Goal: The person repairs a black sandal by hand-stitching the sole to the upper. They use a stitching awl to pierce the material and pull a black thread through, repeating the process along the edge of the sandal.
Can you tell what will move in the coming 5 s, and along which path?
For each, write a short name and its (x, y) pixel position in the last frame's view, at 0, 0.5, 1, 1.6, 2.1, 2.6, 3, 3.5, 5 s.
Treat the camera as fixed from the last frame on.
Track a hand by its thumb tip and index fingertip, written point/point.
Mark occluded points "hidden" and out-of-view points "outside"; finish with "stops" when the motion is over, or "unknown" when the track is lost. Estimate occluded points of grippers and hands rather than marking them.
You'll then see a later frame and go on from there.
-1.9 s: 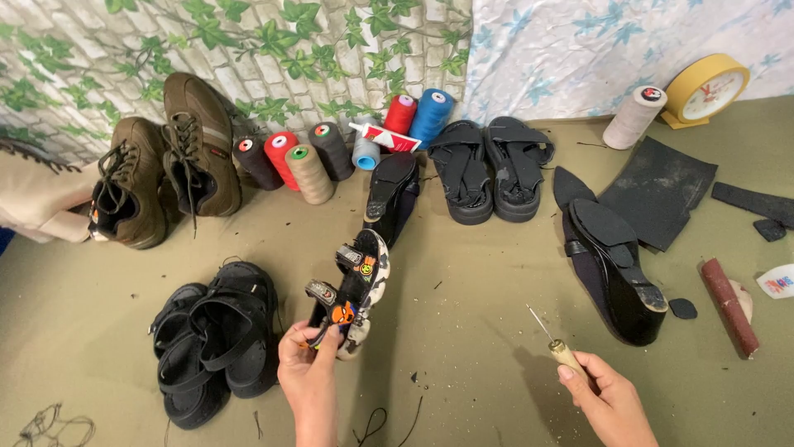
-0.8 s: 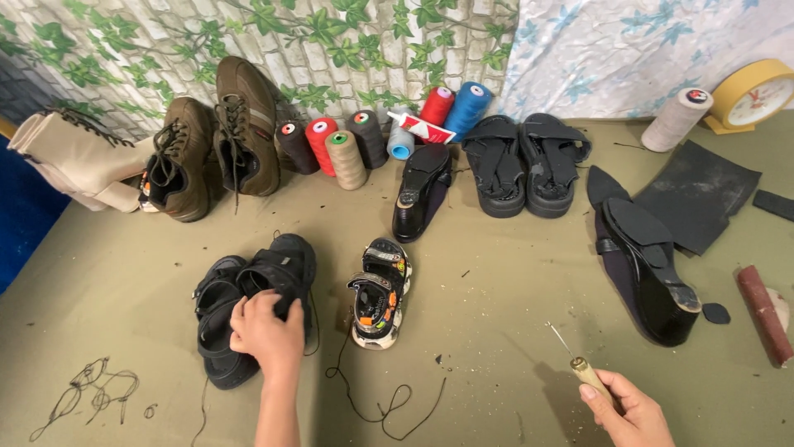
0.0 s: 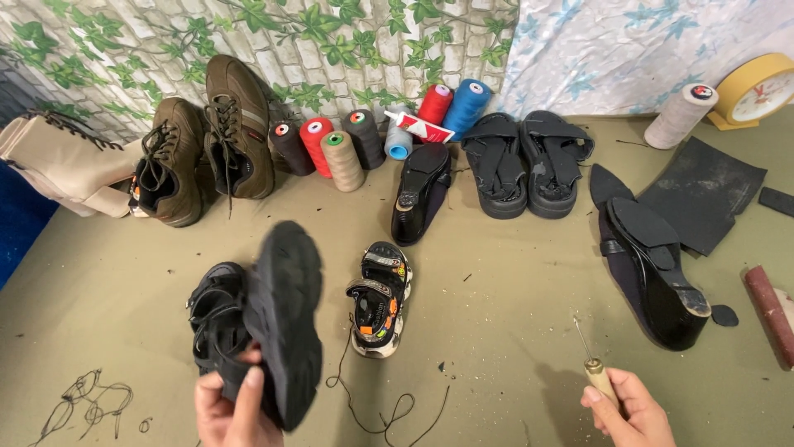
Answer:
black strapped sandal: (275, 325) (530, 407) (550, 405) (540, 373) (514, 384) (517, 379) (528, 385) (529, 361) (529, 361)
wooden-handled stitching awl: (597, 372) (649, 403) (662, 423) (615, 436) outside outside outside outside hidden
black stitching thread: (338, 337) (436, 336) (420, 342) (424, 334) (427, 328) (433, 332) outside outside hidden
left hand: (256, 376)/(241, 378) (490, 441)/(465, 440) (521, 425)/(519, 433) (491, 354)/(504, 347) (471, 370)/(486, 347) outside outside/(555, 438) (451, 433)/(431, 395) unknown
right hand: (591, 392)/(588, 381) (630, 399)/(607, 378) (623, 430)/(614, 390) (572, 441)/(589, 397) outside/(559, 442) outside outside outside unknown

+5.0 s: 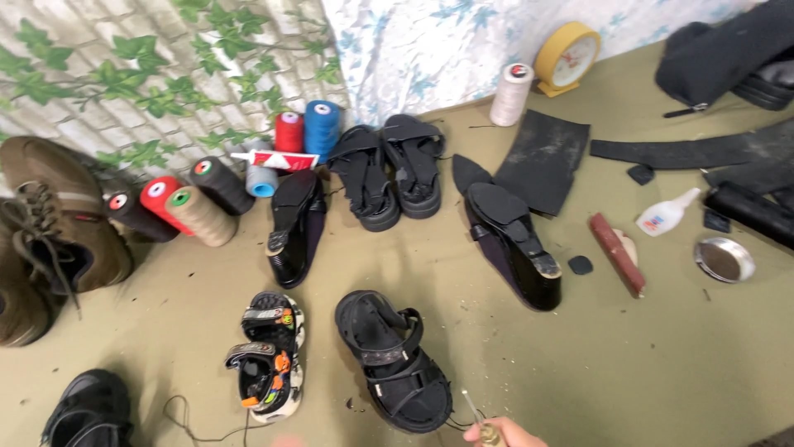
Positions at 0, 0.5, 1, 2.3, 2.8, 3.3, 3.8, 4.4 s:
black strapped sandal: (393, 361) (393, 361) (393, 361) (377, 353) (399, 369) (416, 364) (442, 344) (415, 367)
wooden-handled stitching awl: hidden (508, 424) (525, 373) (501, 401) (493, 412) (519, 387) (522, 380) (493, 369)

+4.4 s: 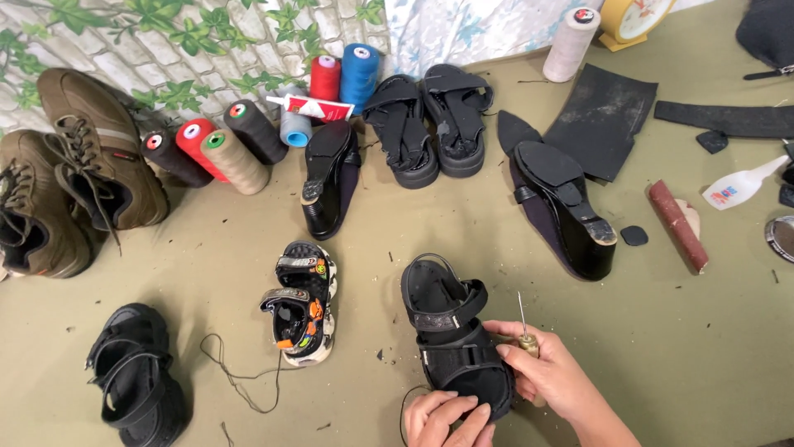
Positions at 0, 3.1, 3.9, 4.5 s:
black strapped sandal: (455, 338) (461, 323) (456, 321) (454, 322)
wooden-handled stitching awl: (528, 345) (535, 429) (520, 422) hidden
left hand: (487, 419)/(491, 406) (489, 394)/(494, 384) (485, 391)/(490, 381) (480, 392)/(487, 380)
right hand: (500, 348)/(482, 331) outside/(517, 397) (512, 430)/(493, 416) unknown

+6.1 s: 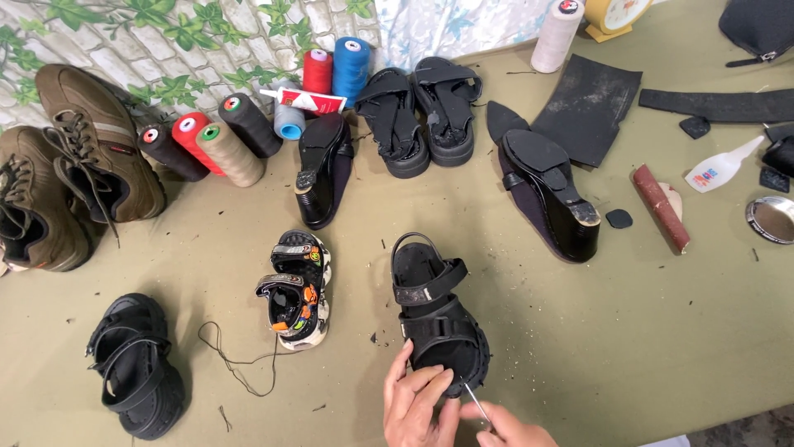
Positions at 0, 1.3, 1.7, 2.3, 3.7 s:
black strapped sandal: (439, 315) (450, 314) (454, 299) (376, 285) (430, 309)
wooden-handled stitching awl: (485, 417) hidden (494, 414) (504, 418) (546, 325)
left hand: (445, 386)/(451, 373) (450, 385)/(455, 373) (446, 376)/(453, 369) (389, 342)/(380, 335) (474, 387)/(470, 366)

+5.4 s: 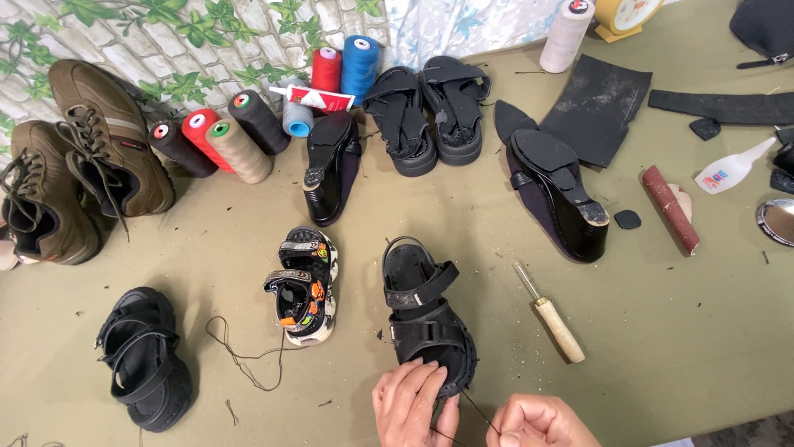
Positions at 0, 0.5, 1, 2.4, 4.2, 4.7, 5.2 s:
black strapped sandal: (427, 315) (423, 316) (421, 316) (447, 332) (443, 332) (429, 332) (381, 324)
black stitching thread: hidden hidden (493, 398) (545, 322) (516, 349) (500, 380) (634, 314)
left hand: (452, 390)/(446, 371) (445, 386)/(433, 367) (436, 395)/(433, 367) (431, 417)/(432, 389) (442, 404)/(437, 373) (432, 400)/(427, 368) (394, 393)/(386, 381)

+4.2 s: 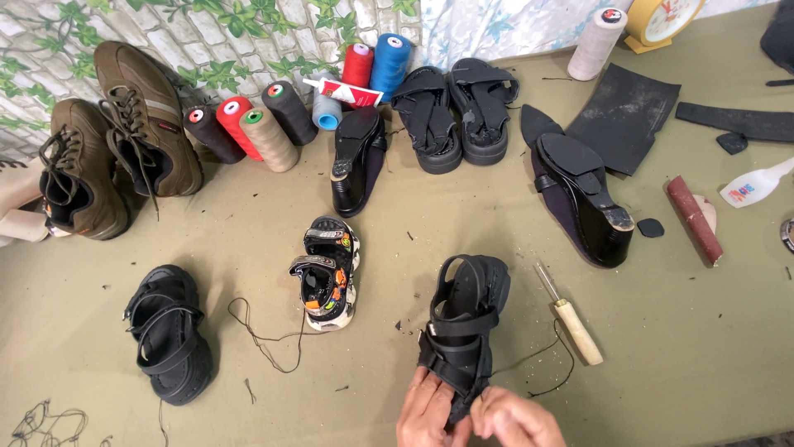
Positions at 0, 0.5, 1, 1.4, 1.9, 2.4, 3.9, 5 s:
black strapped sandal: (463, 333) (450, 332) (400, 322) (431, 326) (460, 311) (462, 312) (455, 306) (455, 306)
black stitching thread: (540, 354) (521, 384) (660, 328) (589, 334) (562, 369) (524, 374) (511, 384) (432, 395)
left hand: (459, 405)/(455, 373) (451, 400)/(448, 367) (411, 390)/(402, 379) (432, 393)/(423, 370) (445, 373)/(448, 345) (428, 379)/(437, 356) unknown
right hand: (489, 425)/(486, 440) (583, 377)/(570, 394) (773, 338)/(774, 372) (665, 338)/(637, 352) (567, 370)/(547, 402) (553, 379)/(536, 411) (610, 334)/(592, 345) (556, 347)/(557, 342)

